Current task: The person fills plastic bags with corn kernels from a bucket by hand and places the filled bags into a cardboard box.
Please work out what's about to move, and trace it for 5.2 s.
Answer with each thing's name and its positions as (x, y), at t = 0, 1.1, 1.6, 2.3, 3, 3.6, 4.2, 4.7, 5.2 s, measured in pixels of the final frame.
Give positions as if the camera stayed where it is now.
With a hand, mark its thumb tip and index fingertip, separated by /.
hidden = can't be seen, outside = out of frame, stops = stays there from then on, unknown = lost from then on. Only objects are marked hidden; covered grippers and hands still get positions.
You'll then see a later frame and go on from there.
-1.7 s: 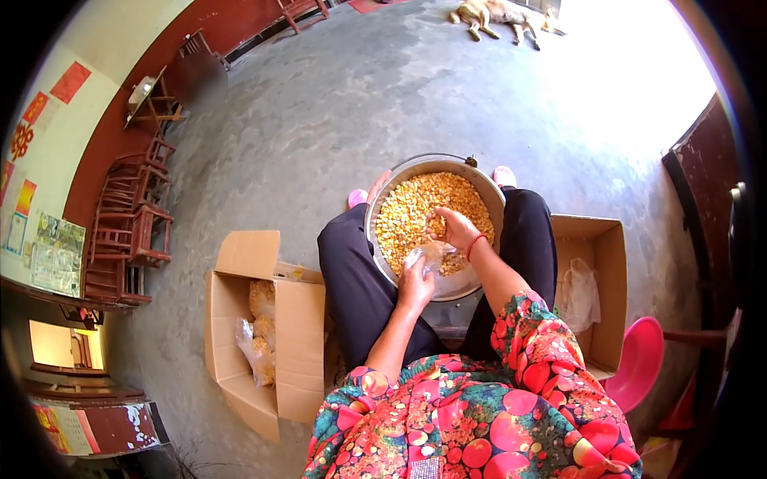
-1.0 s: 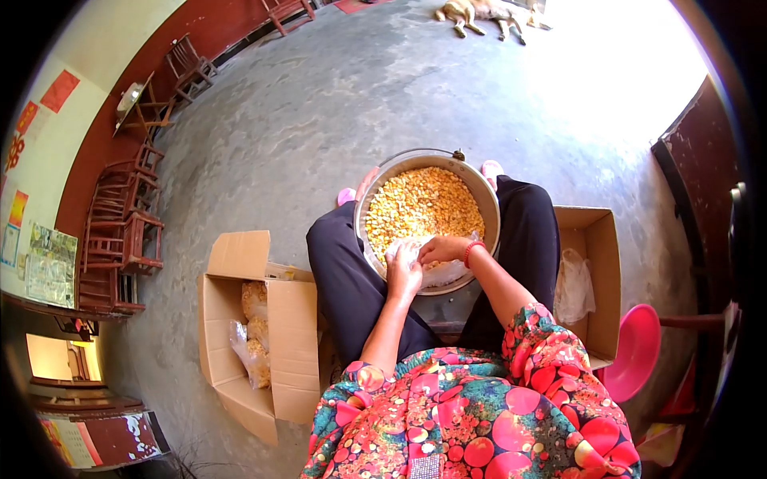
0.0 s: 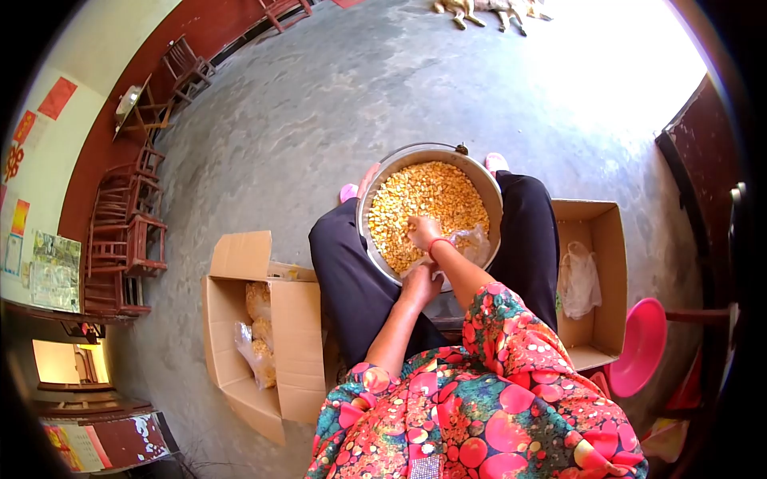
clear plastic bag: (463, 248) (462, 249) (464, 250) (443, 257) (462, 251) (469, 243) (460, 256) (451, 250) (469, 242)
left hand: (441, 274)/(442, 265) (439, 275)/(438, 267) (440, 279)/(441, 269) (419, 260)/(417, 241) (431, 266)/(441, 256) (447, 280)/(446, 274) (437, 269)/(437, 257) (427, 262)/(420, 236) (440, 280)/(447, 268)
right hand: (409, 236)/(409, 220) (406, 234)/(393, 216) (406, 249)/(401, 241) (435, 248)/(435, 249) (466, 216)/(462, 207) (407, 271)/(398, 259) (425, 231)/(416, 226) (446, 251)/(445, 252) (413, 242)/(411, 234)

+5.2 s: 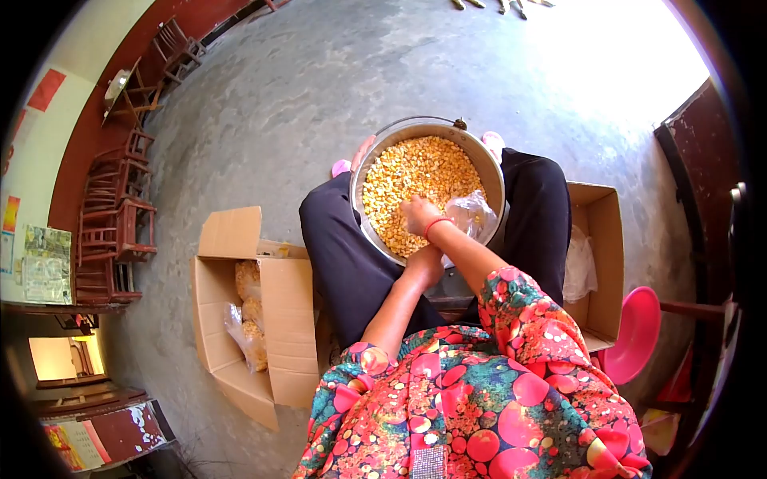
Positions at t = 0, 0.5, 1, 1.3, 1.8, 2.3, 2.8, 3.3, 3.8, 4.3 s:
clear plastic bag: (467, 219) (469, 218) (445, 226) (451, 230) (467, 218) (468, 218) (449, 226) (462, 230) (467, 218) (454, 236)
left hand: (436, 258)/(444, 245) (440, 259)/(446, 247) (422, 236)/(418, 214) (430, 246)/(440, 232) (443, 257)/(448, 249) (441, 254)/(448, 244) (418, 235)/(421, 213) (434, 254)/(437, 217) (445, 253)/(444, 240) (436, 248)/(438, 235)
right hand: (408, 218)/(406, 210) (401, 238)/(397, 236) (436, 218)/(434, 225) (427, 199)/(424, 206) (397, 241)/(399, 234) (414, 237)/(399, 225) (438, 227)/(441, 230) (413, 206)/(403, 196) (409, 254)/(405, 249) (418, 200)/(414, 207)

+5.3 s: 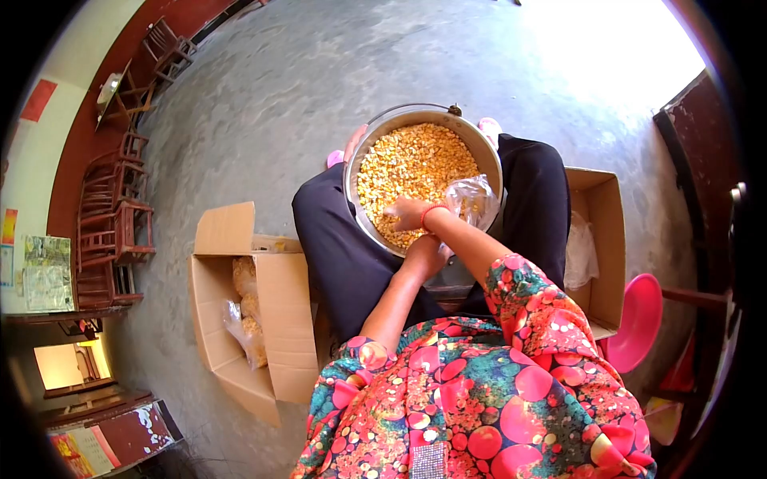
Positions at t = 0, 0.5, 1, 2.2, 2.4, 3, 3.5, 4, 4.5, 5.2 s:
clear plastic bag: (467, 205) (469, 204) (459, 221) (464, 211) (467, 202) (469, 204) (455, 223) (447, 219) (461, 217) (473, 205)
left hand: (451, 248)/(450, 238) (446, 247)/(450, 240) (440, 239)/(440, 235) (451, 245)/(451, 238) (449, 247)/(450, 239) (448, 247)/(450, 238) (429, 227)/(432, 225) (408, 212)/(416, 211) (450, 238)/(448, 234) (454, 251)/(450, 239)
right hand: (396, 227)/(391, 215) (399, 230)/(398, 232) (423, 185)/(420, 195) (416, 206)/(412, 203) (422, 216)/(413, 205) (415, 236)/(411, 228) (424, 188)/(424, 195) (441, 216)/(441, 215) (414, 185)/(408, 186) (408, 242)/(407, 237)

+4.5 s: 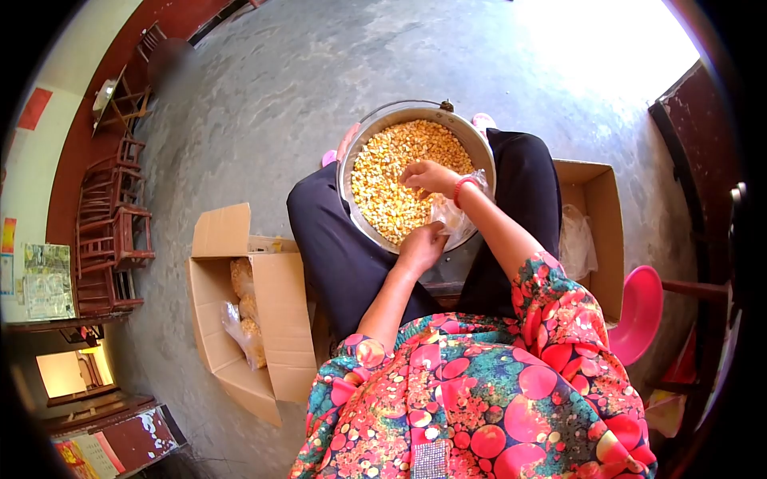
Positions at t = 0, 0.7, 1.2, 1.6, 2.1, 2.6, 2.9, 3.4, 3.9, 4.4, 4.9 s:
clear plastic bag: (455, 212) (467, 200) (450, 220) (441, 217) (450, 217) (462, 201) (464, 200) (448, 219) (416, 221) (437, 218) (421, 221)
left hand: (445, 234)/(443, 230) (449, 247)/(444, 235) (427, 223)/(427, 225) (411, 212)/(419, 216) (441, 233)/(435, 230) (442, 238)/(436, 233) (441, 243)/(438, 237) (419, 219)/(423, 217) (360, 202)/(372, 201) (412, 229)/(410, 217) (381, 202)/(384, 200)
right hand: (407, 181)/(401, 183) (404, 239)/(403, 234) (412, 187)/(411, 197) (436, 210)/(437, 215) (403, 191)/(397, 195) (394, 232)/(390, 225) (388, 230)/(389, 230) (430, 197)/(426, 202) (454, 215)/(447, 192) (449, 217)/(448, 183) (445, 216)/(450, 214)

